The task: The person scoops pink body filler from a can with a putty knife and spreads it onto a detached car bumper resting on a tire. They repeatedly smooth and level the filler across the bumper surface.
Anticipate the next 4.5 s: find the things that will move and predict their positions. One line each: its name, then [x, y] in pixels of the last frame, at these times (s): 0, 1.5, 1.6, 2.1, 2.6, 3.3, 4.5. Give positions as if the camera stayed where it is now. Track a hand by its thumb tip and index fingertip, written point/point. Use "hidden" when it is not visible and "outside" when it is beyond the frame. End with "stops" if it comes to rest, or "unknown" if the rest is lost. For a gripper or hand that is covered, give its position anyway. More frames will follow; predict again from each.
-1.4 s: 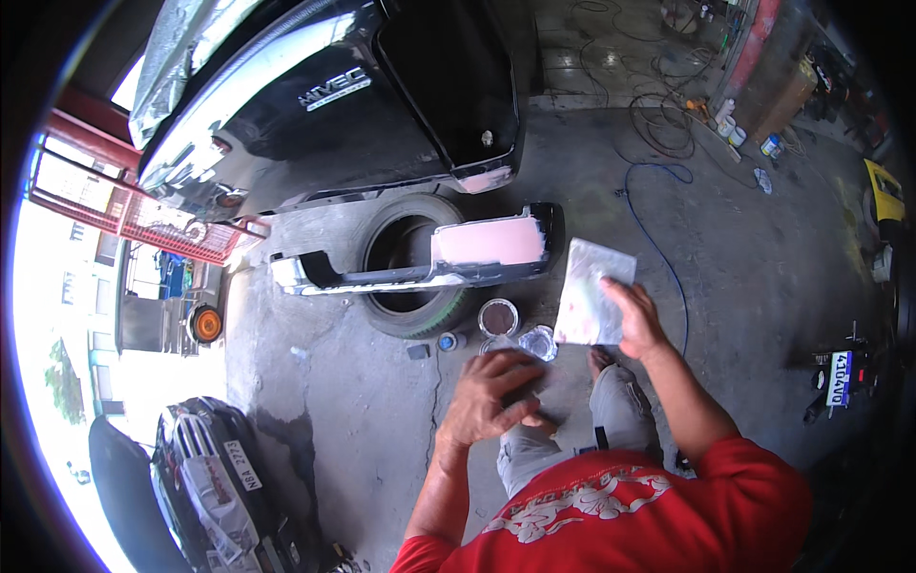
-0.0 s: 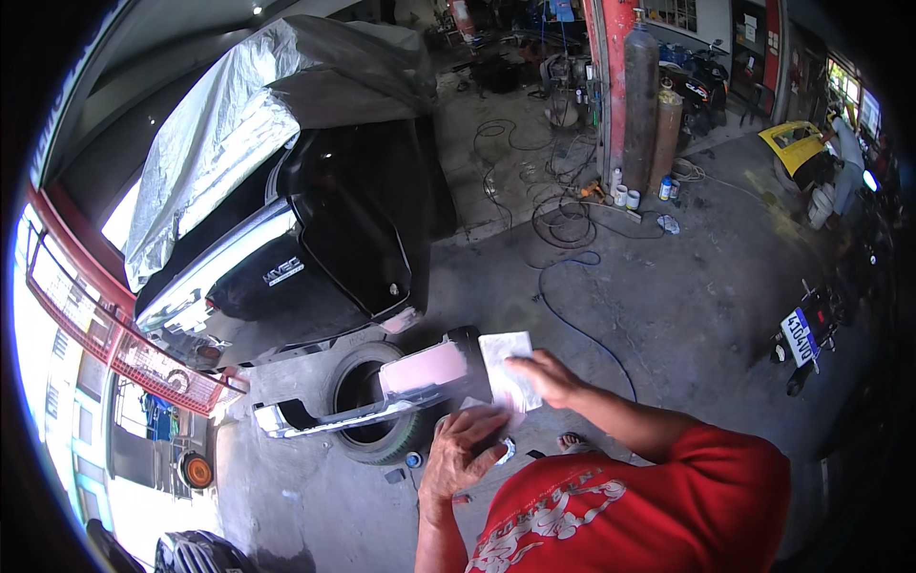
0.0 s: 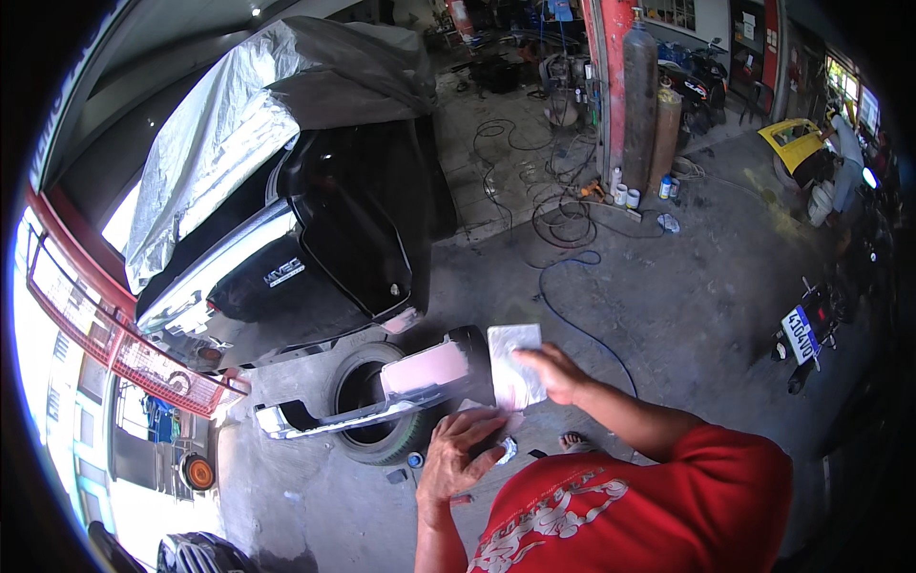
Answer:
metal mixing plate with pink filler: [517, 365] [528, 367] [527, 350] [517, 364] [523, 344] [524, 338] [519, 345]
metal putty spreader: [491, 421] [466, 400] [463, 403] [470, 395] [488, 410] [445, 376] [441, 385]
left hand: [505, 454]/[502, 419] [485, 420]/[474, 382] [477, 424]/[464, 385] [491, 428]/[484, 389] [514, 438]/[512, 403] [464, 410]/[451, 369] [471, 412]/[456, 377]
right hand: [513, 345]/[500, 354] [531, 356]/[507, 348] [535, 346]/[516, 336] [521, 347]/[503, 344] [525, 327]/[513, 330] [529, 331]/[512, 325] [528, 341]/[515, 331]

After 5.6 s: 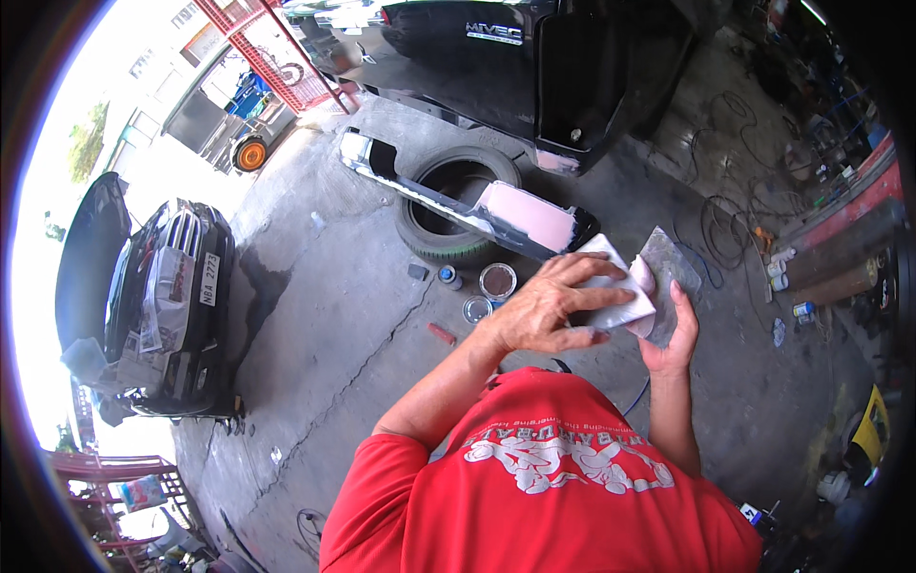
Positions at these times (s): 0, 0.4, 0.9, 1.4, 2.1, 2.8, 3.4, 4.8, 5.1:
metal mixing plate with pink filler: [660, 285] [643, 292] [658, 311] [697, 343] [681, 389] [688, 343] [695, 332] [664, 298] [650, 310]
metal putty spreader: [608, 286] [601, 289] [634, 311] [656, 297] [646, 345] [650, 338] [592, 317] [598, 299] [609, 299]
left hand: [601, 344]/[630, 299] [593, 346]/[621, 309] [615, 356]/[646, 309] [633, 328]/[666, 282] [627, 381]/[663, 360] [627, 388]/[661, 361] [592, 358]/[617, 333] [590, 353]/[624, 324] [601, 351]/[626, 314]
right hand: [677, 288]/[650, 269] [642, 302]/[635, 285] [672, 307]/[656, 279] [693, 358]/[678, 341] [700, 389]/[691, 365] [692, 346]/[684, 333] [714, 334]/[701, 307] [677, 293]/[671, 284] [652, 316]/[641, 305]

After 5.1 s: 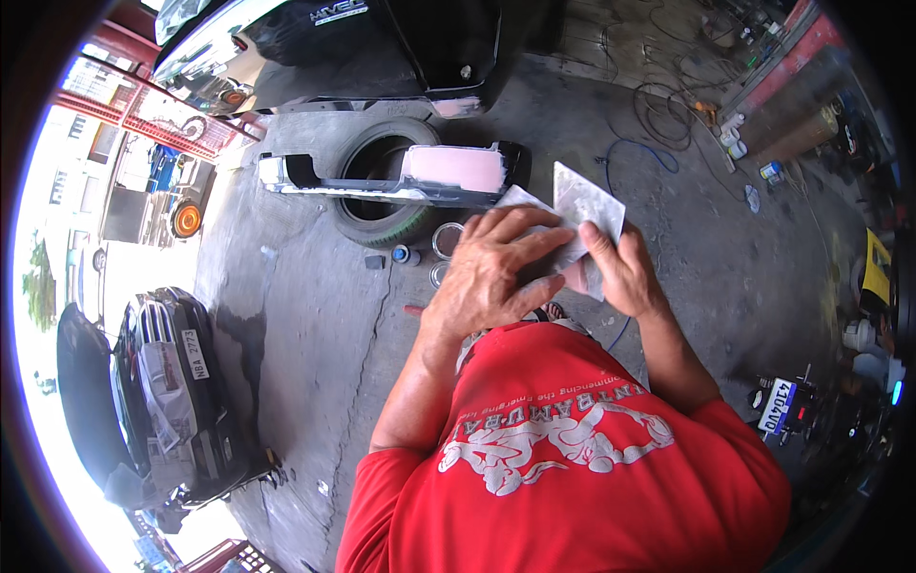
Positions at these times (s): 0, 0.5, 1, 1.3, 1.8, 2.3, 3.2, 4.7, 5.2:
metal mixing plate with pink filler: [587, 225] [623, 208] [646, 210] [608, 221] [577, 203] [597, 216] [619, 170] [553, 217] [544, 203]
metal putty spreader: [532, 229] [596, 252] [471, 270] [496, 252] [476, 267] [480, 219] [546, 249] [441, 229] [413, 280]
left hand: [545, 288]/[558, 239] [587, 318]/[610, 261] [474, 285]/[486, 264] [474, 269]/[495, 244] [499, 294]/[511, 267] [482, 249]/[494, 206] [549, 307]/[571, 261] [452, 246]/[469, 206] [427, 315]/[433, 278]
right hand: [589, 231]/[576, 222] [631, 214]/[606, 209] [676, 204]/[651, 185] [631, 216]/[599, 200] [592, 190]/[577, 184] [625, 208]/[597, 190] [633, 178]/[603, 173] [583, 208]/[544, 190] [560, 188]/[552, 179]

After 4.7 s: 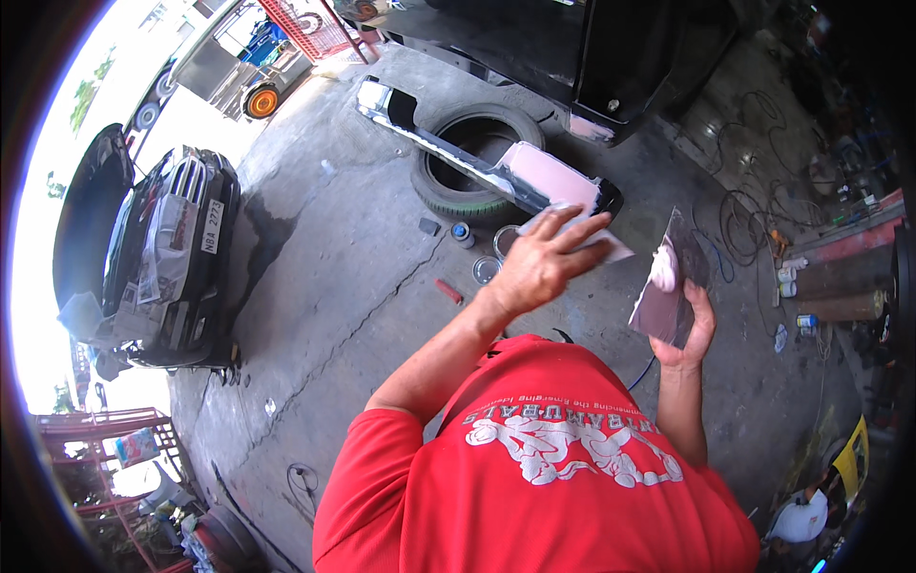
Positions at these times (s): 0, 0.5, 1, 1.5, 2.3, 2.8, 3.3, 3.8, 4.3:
metal mixing plate with pink filler: [670, 279] [661, 262] [610, 297] [634, 213] [483, 175] [447, 134] [469, 162] [476, 176] [496, 207]
metal putty spreader: [580, 239] [527, 270] [521, 252] [535, 253] [441, 164] [400, 151] [434, 148] [412, 165] [471, 143]
left hand: [579, 259]/[618, 235] [524, 309]/[551, 278] [506, 270]/[540, 255] [529, 264]/[550, 248] [423, 180]/[456, 167] [389, 166]/[412, 152] [432, 161]/[446, 150] [402, 167]/[423, 166] [464, 144]/[476, 140]
right hand: [697, 285]/[672, 253] [682, 258]/[675, 246] [624, 308]/[621, 285] [647, 217]/[645, 213] [492, 177]/[487, 168] [454, 125]/[453, 131] [477, 161]/[476, 157] [477, 177]/[486, 174] [505, 208]/[507, 202]

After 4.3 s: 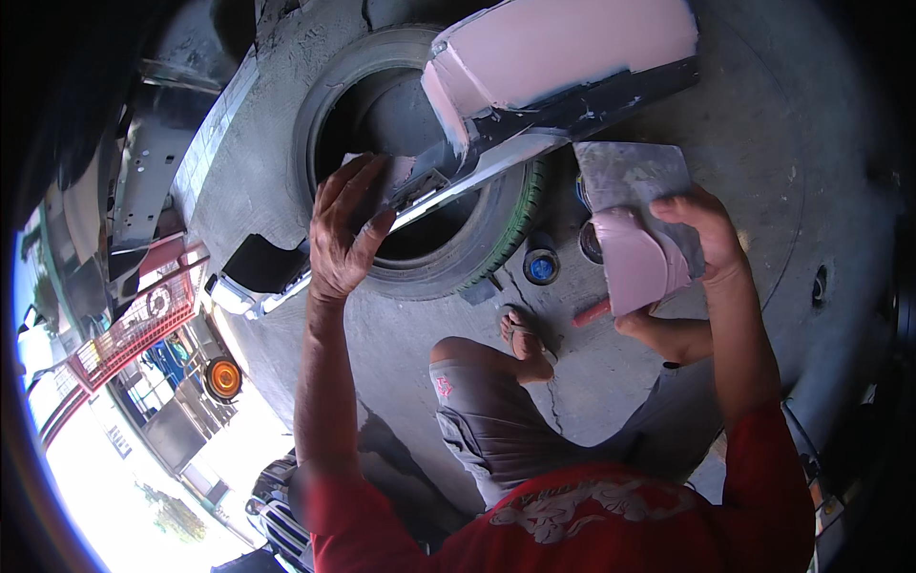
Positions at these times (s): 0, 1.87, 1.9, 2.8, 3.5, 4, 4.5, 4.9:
metal mixing plate with pink filler: [640, 225] [666, 151] [670, 149] [660, 158] [649, 169] [656, 178] [667, 185] [653, 183]
metal putty spreader: [379, 186] [413, 82] [417, 77] [417, 68] [439, 82] [396, 115] [419, 114] [430, 114]
left hand: [378, 214]/[373, 166] [416, 129]/[437, 88] [419, 121]/[443, 81] [405, 109]/[433, 61] [424, 126]/[473, 98] [392, 158]/[434, 127] [427, 160]/[460, 131] [451, 160]/[474, 131]
right hand: [666, 206]/[635, 183] [688, 155]/[682, 134] [692, 156]/[686, 133] [678, 156]/[671, 134] [661, 170]/[651, 146] [674, 180]/[663, 155] [683, 184]/[671, 157] [668, 180]/[655, 155]

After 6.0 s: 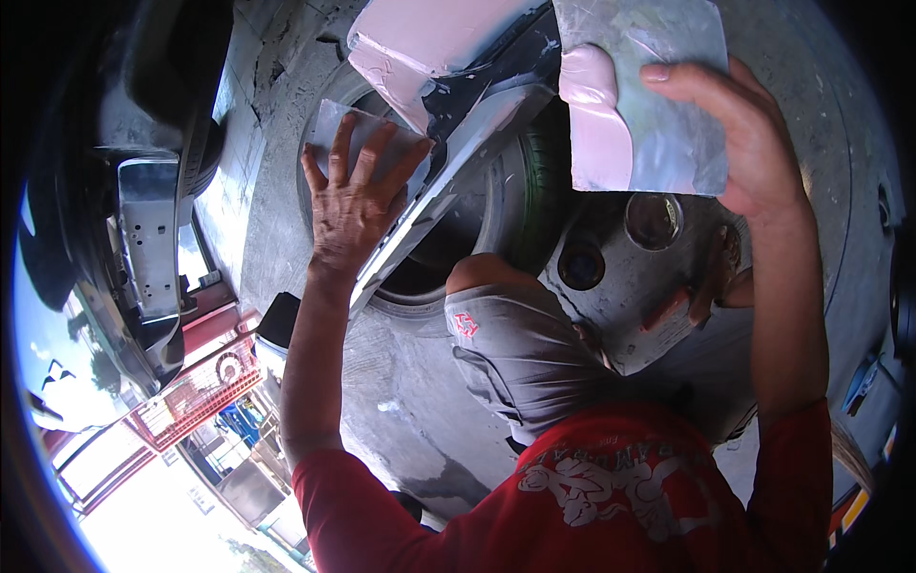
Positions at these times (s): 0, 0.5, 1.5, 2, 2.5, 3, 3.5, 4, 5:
metal mixing plate with pink filler: [641, 93] [654, 91] [616, 110] [598, 112] [602, 120] [612, 80] [601, 82] [549, 135] [585, 102]
metal putty spreader: [366, 150] [355, 153] [368, 166] [499, 228] [401, 170] [375, 83] [373, 99] [391, 190] [359, 79]
left hand: [401, 194]/[429, 146] [394, 189]/[414, 146] [405, 204]/[427, 159] [518, 302]/[544, 237] [448, 223]/[448, 168] [404, 138]/[432, 95] [397, 165]/[431, 114] [443, 279]/[419, 193] [361, 138]/[397, 85]
right hand: [664, 73]/[636, 48] [676, 68]/[650, 46] [634, 97]/[605, 78] [605, 79]/[564, 81] [632, 98]/[576, 76] [634, 64]/[599, 47] [621, 64]/[584, 56] [567, 125]/[533, 103] [606, 89]/[570, 66]

